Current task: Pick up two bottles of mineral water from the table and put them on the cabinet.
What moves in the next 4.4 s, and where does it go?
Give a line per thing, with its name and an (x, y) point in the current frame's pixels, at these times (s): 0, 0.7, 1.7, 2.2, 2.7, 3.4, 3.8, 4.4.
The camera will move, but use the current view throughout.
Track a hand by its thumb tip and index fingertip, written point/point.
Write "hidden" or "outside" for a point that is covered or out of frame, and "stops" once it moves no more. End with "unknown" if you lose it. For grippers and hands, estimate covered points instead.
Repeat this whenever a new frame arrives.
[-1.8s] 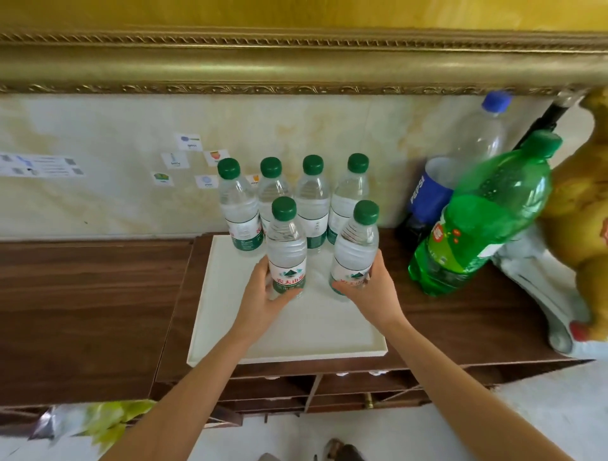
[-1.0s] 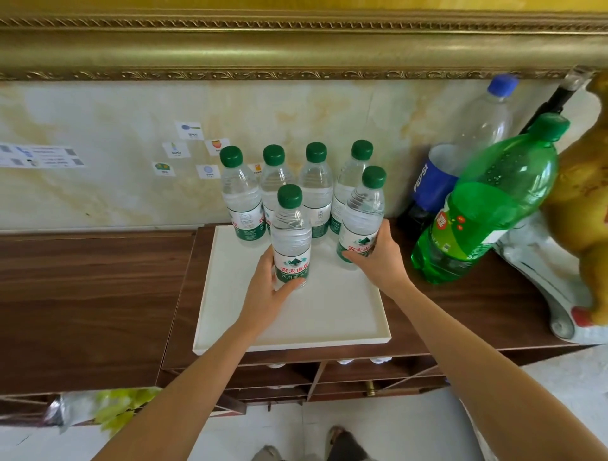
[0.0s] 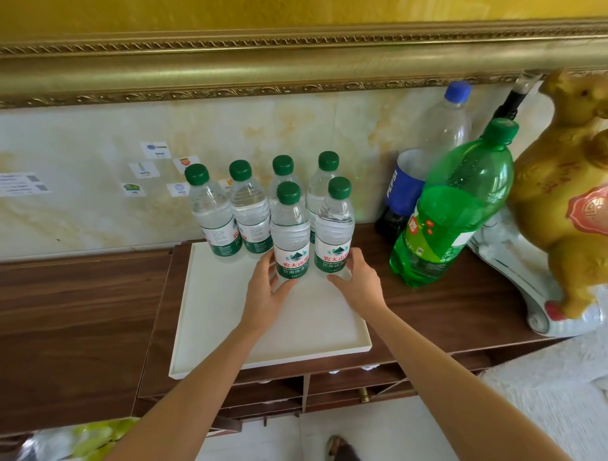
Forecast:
green-capped water bottle: (291, 234) (294, 234) (252, 275) hidden hidden hidden hidden hidden
green-capped water bottle: (334, 228) (333, 228) (292, 275) hidden hidden hidden hidden hidden
left hand: (297, 279)/(280, 250) (297, 279)/(283, 246) (84, 446)/(97, 419) unknown
right hand: (328, 274)/(344, 256) (326, 275)/(342, 255) (154, 396)/(163, 385) outside unknown

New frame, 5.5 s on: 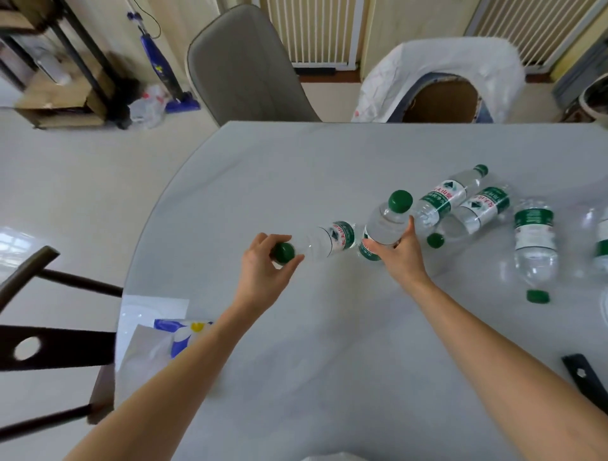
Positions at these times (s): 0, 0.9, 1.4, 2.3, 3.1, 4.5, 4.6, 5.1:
green-capped water bottle: (318, 242) (307, 263) outside hidden hidden hidden hidden hidden
green-capped water bottle: (384, 228) (374, 269) (73, 418) hidden hidden hidden hidden hidden
left hand: (299, 256)/(290, 239) (322, 288)/(312, 265) outside/(15, 413) unknown
right hand: (362, 241)/(386, 217) (354, 286)/(371, 256) (60, 402)/(75, 375) unknown

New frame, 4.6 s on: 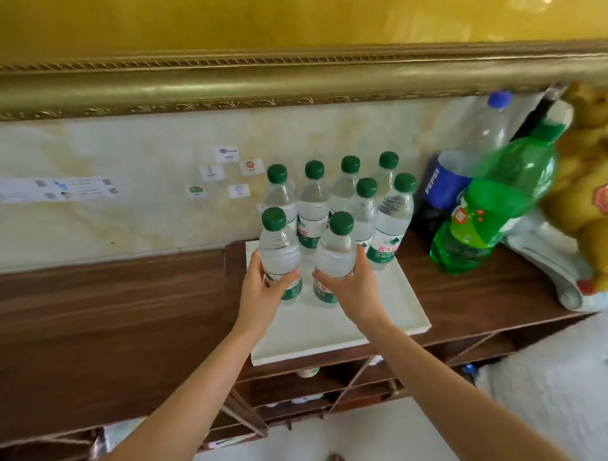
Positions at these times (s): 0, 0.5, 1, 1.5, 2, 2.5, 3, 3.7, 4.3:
green-capped water bottle: (281, 256) (287, 254) (288, 238) (288, 237) (288, 236) (287, 235) (287, 234) (287, 234) hidden
green-capped water bottle: (334, 259) (334, 255) (326, 238) (324, 231) (324, 230) (324, 230) (324, 230) (324, 230) hidden
left hand: (299, 272)/(282, 246) (297, 290)/(279, 262) (296, 274)/(280, 248) (296, 272)/(277, 248) (297, 271)/(277, 246) (291, 277)/(278, 253) (291, 275)/(277, 252) (221, 317)/(219, 307) outside
right hand: (311, 273)/(336, 243) (319, 292)/(341, 274) (319, 275)/(337, 273) (318, 267)/(334, 262) (318, 264)/(331, 264) (310, 283)/(332, 259) (311, 282)/(331, 260) (265, 306)/(260, 306) outside

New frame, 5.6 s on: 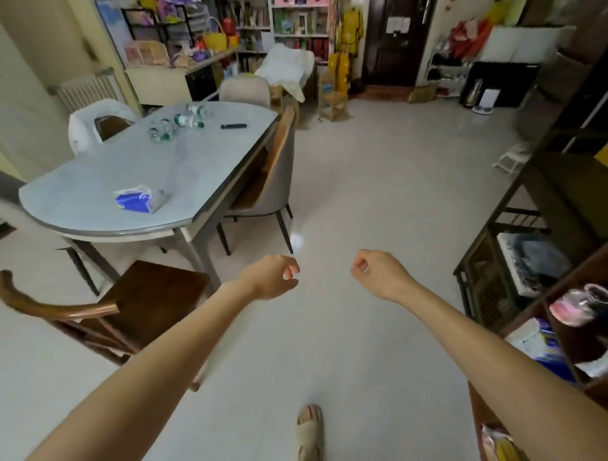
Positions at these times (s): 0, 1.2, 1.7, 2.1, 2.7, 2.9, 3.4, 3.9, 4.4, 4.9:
green-capped water bottle: (188, 121) (188, 121) (188, 121) (188, 121) (188, 121) (188, 121) (187, 122) (202, 120) (206, 121) (218, 112)
green-capped water bottle: (197, 110) (197, 110) (197, 110) (197, 110) (197, 110) (197, 110) (196, 113) (197, 112) (198, 112) (210, 109)
left hand: (296, 279)/(298, 272) (343, 106)/(342, 108) (311, 87)/(309, 89) (272, 82)/(269, 85) (224, 98)/(218, 102) (213, 104)/(205, 108) (191, 119)/(177, 120) (207, 119)/(202, 116) (203, 114)/(198, 122) (214, 107)/(212, 113)
right hand: (354, 269)/(355, 269) (359, 102)/(360, 105) (322, 81)/(322, 83) (278, 73)/(278, 75) (220, 90)/(222, 88) (201, 97)/(203, 104) (199, 115)/(183, 108) (200, 113)/(187, 109) (199, 113)/(187, 109) (209, 109)/(203, 110)

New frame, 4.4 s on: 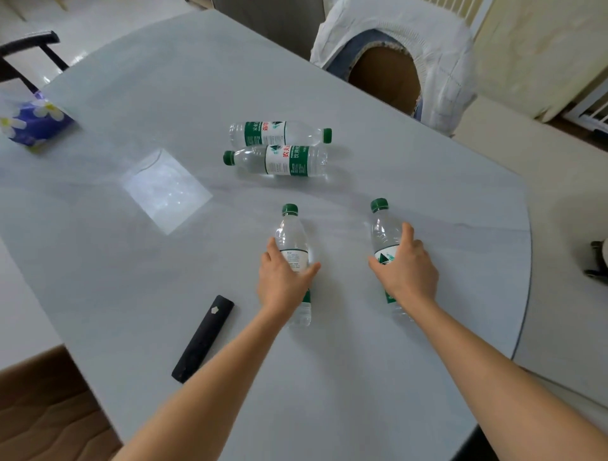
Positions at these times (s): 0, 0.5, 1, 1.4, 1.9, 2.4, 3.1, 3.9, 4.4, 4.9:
green-capped water bottle: (294, 265) (280, 308) outside outside outside outside outside outside outside outside
green-capped water bottle: (390, 258) (373, 298) outside outside outside outside outside outside outside outside
left hand: (318, 262)/(274, 238) (293, 300)/(284, 288) outside outside outside outside outside outside outside outside
right hand: (372, 258)/(405, 226) (347, 291)/(370, 273) outside outside outside outside outside outside outside outside

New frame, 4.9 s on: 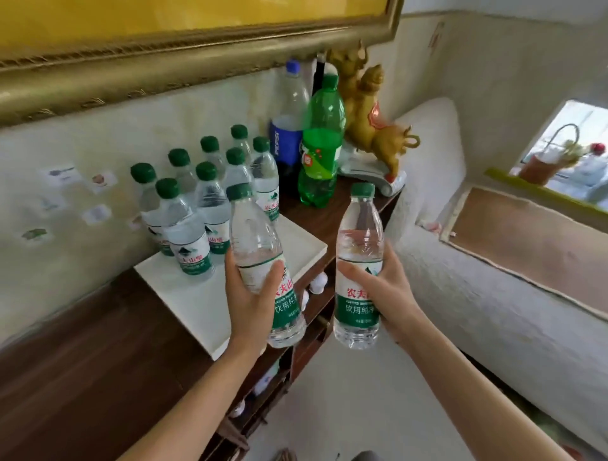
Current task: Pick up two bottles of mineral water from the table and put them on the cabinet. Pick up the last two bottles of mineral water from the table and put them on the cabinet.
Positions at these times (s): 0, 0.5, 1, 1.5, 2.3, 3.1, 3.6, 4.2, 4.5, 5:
green-capped water bottle: (265, 267) (259, 209) (259, 215) (254, 230) (253, 232) (264, 211) (269, 206) stops
green-capped water bottle: (359, 268) (300, 181) (293, 193) (292, 198) (286, 194) (287, 193) (287, 193) (286, 194) (282, 197) (293, 191)
left hand: (282, 263)/(244, 232) (270, 228)/(221, 216) (272, 233)/(223, 223) (275, 262)/(243, 252) (274, 265)/(238, 256) (282, 248)/(251, 237) (284, 245)/(255, 234) (284, 243)/(254, 228) (285, 244)/(254, 232) (251, 306)/(242, 297)
right hand: (337, 266)/(354, 239) (284, 199)/(287, 173) (282, 221)/(283, 183) (288, 234)/(294, 212) (283, 227)/(288, 204) (289, 231)/(292, 212) (290, 231)/(292, 211) (289, 229)/(289, 213) (290, 236)/(288, 218) (299, 249)/(296, 240)

